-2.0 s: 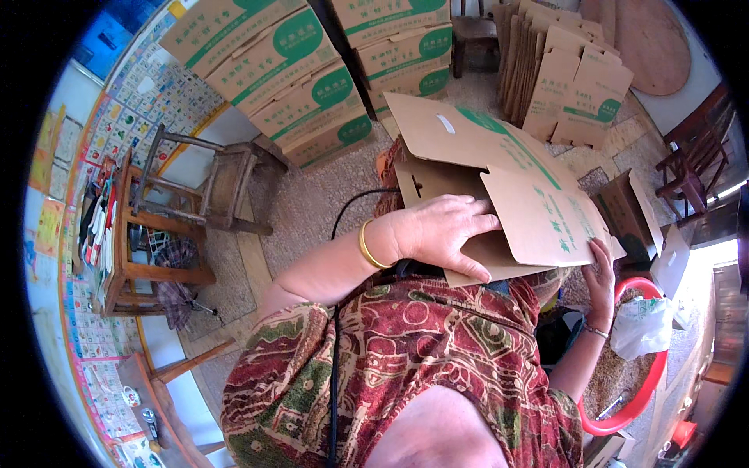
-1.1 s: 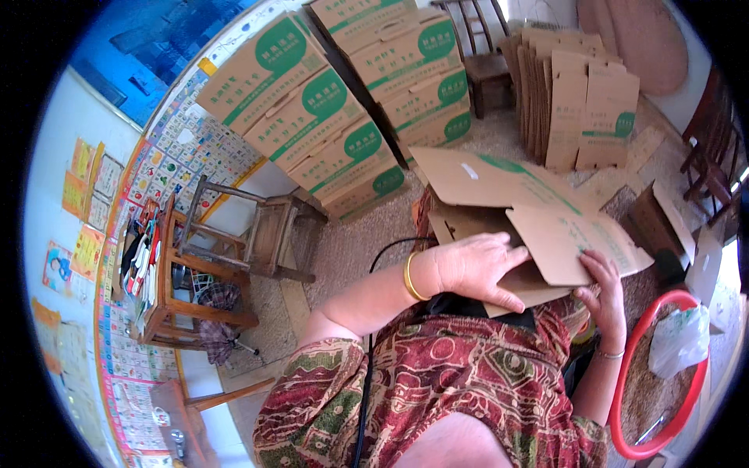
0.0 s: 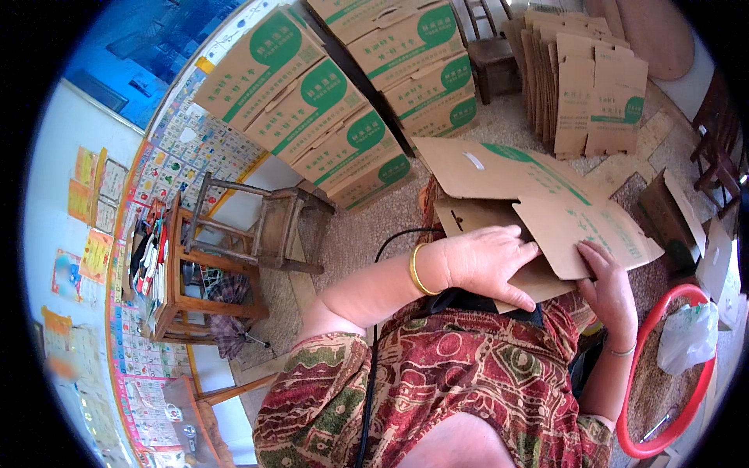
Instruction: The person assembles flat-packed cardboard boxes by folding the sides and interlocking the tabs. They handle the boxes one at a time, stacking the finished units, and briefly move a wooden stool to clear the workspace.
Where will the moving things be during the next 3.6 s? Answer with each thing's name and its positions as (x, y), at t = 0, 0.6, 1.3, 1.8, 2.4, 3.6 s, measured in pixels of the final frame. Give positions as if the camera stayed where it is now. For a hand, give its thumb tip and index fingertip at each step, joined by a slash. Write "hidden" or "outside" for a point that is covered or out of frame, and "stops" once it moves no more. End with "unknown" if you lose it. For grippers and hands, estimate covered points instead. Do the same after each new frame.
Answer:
flattened cardboard box with green print: (532, 208) (534, 201) (654, 236) (661, 290) (632, 354) (637, 332)
left hand: (524, 308)/(536, 246) (541, 296)/(547, 242) (519, 227)/(533, 180) (473, 198)/(477, 177) (460, 211)/(459, 203) (455, 208)/(452, 202)
right hand: (586, 281)/(584, 246) (597, 265)/(591, 237) (703, 252)/(700, 254) (703, 342)/(702, 344) (678, 373)/(679, 376) (605, 249)/(605, 234)

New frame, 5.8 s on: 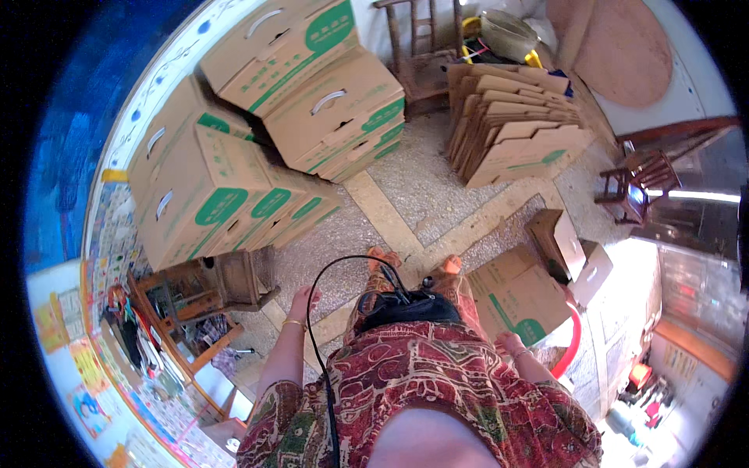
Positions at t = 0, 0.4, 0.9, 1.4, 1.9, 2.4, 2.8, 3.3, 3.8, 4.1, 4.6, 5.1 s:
small worn wooden chair: (424, 64) (424, 64) (424, 64) (424, 64) (424, 64) (412, 65) (412, 61) (418, 63) (433, 70) (434, 55) (445, 22) (494, 11)
left hand: (314, 287)/(317, 290) (315, 248)/(320, 251) (339, 159)/(336, 156) (408, 23)/(404, 11) outside (398, 7)/outside (398, 13)/(393, 1) (418, 12)/(405, 4) (450, 25)/(443, 24) (461, 3)/outside outside outside
right hand: (493, 350)/(490, 347) (488, 352)/(486, 347) (529, 306)/(525, 303) (528, 286)/(524, 285) (519, 255)/(514, 255) (505, 268)/(500, 269) (488, 271)/(483, 273) (483, 260)/(478, 262) (464, 269)/(459, 271) (466, 266)/(460, 269) (482, 257)/(477, 259) (525, 207)/(521, 209)

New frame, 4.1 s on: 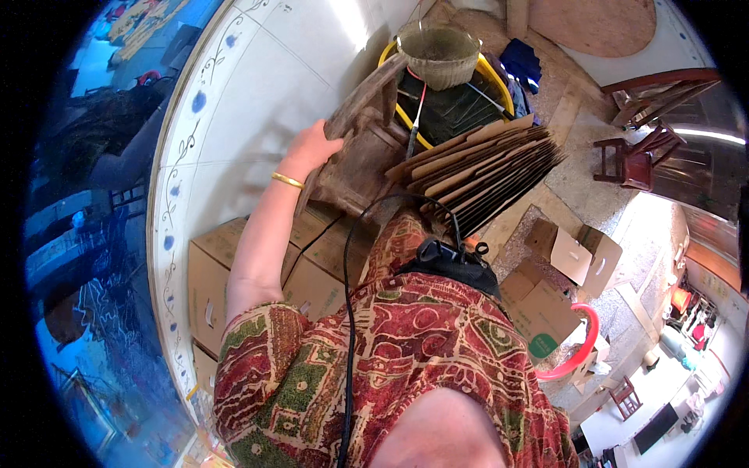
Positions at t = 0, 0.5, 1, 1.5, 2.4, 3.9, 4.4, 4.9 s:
small worn wooden chair: (360, 150) (349, 143) (413, 160) (463, 166) (525, 215) (593, 198) (581, 180) (570, 166)
left hand: (339, 141)/(326, 133) (303, 128)/(290, 120) (330, 156)/(324, 75) (385, 72)/(386, 11) (609, 156)/(616, 51) (310, 274)/(313, 271) (319, 299)/(322, 296) (335, 323)/(338, 319)
right hand: (457, 362)/(454, 362) (472, 342)/(470, 343) (506, 282)/(504, 281) (580, 259)/(590, 236) (673, 128)/(684, 78) (640, 217)/(641, 198) (631, 155)/(632, 139) (592, 120)/(583, 108)

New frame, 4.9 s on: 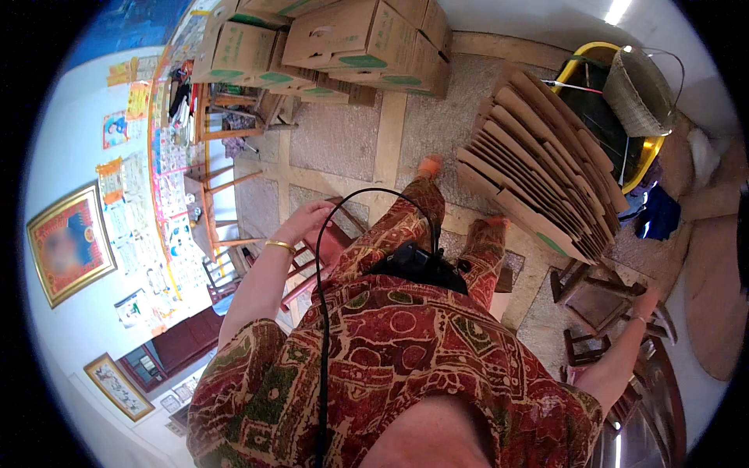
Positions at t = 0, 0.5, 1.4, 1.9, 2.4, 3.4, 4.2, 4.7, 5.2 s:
small worn wooden chair: (603, 298) (580, 277) stops
stack of three assembled cardboard boxes: (357, 47) (357, 47) (357, 47) (357, 47) (370, 28) (372, 27) (382, 26) (392, 21) (413, 28)
left hand: (328, 211)/(333, 209) (314, 178)/(320, 177) (189, 94)/(177, 86) (202, 56)/(189, 44) (215, 51)/(205, 36) (210, 50)/(200, 34) (208, 49)/(199, 33) (206, 47)/(196, 32) (200, 53)/(191, 36)
right hand: (647, 295)/(651, 281) (551, 286)/(558, 278) (398, 73)/(393, 47) (387, 57)/(383, 35) (392, 55)/(398, 32) (396, 48)/(401, 31) (406, 47)/(412, 29) (414, 44)/(425, 19) (413, 44)/(446, 27)

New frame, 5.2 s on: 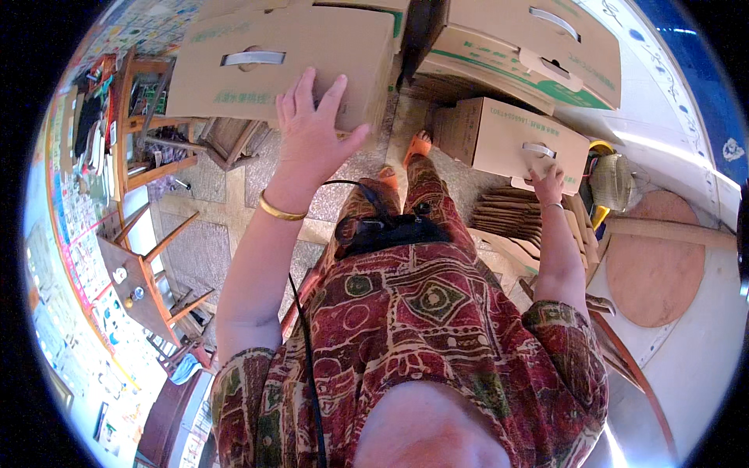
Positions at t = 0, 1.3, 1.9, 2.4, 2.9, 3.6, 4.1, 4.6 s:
stack of three assembled cardboard boxes: (517, 143) (531, 158) (535, 158) (539, 161) (533, 161) (543, 160) (561, 158) (546, 154)
left hand: (361, 127)/(346, 79) (278, 139)/(246, 98) (285, 142)/(254, 99) (284, 143)/(254, 101) (264, 144)/(234, 103) (259, 153)/(227, 112) (254, 152)/(224, 111) (215, 161)/(187, 128)
right hand: (529, 171)/(552, 163) (521, 187)/(546, 178) (527, 187)/(549, 180) (534, 188)/(556, 183) (527, 192)/(551, 183) (542, 189)/(564, 180) (560, 184)/(581, 178) (536, 181)/(564, 175)

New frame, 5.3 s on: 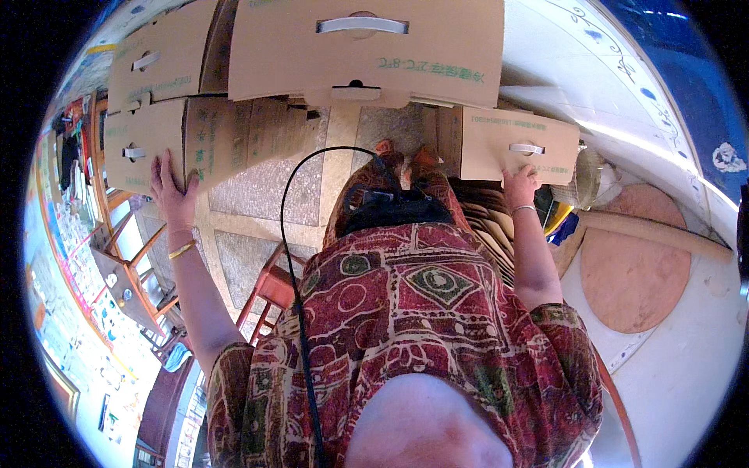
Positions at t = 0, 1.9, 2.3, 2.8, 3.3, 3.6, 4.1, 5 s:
stack of three assembled cardboard boxes: (510, 145) (530, 141) (537, 131) (542, 119) (526, 115) (496, 118) (468, 110) (493, 117)
left hand: (193, 176)/(165, 152) (191, 184)/(162, 160) (192, 182)/(163, 158) (191, 182)/(161, 158) (179, 185)/(149, 166) (163, 196)/(135, 180) (154, 198)/(126, 185) (163, 185)/(135, 175)
right hand: (503, 172)/(530, 166) (528, 164)/(549, 163) (522, 155)/(538, 151) (526, 148)/(542, 142) (559, 162)/(572, 157) (535, 161)/(551, 153) (514, 156)/(536, 143) (541, 157)/(552, 151)

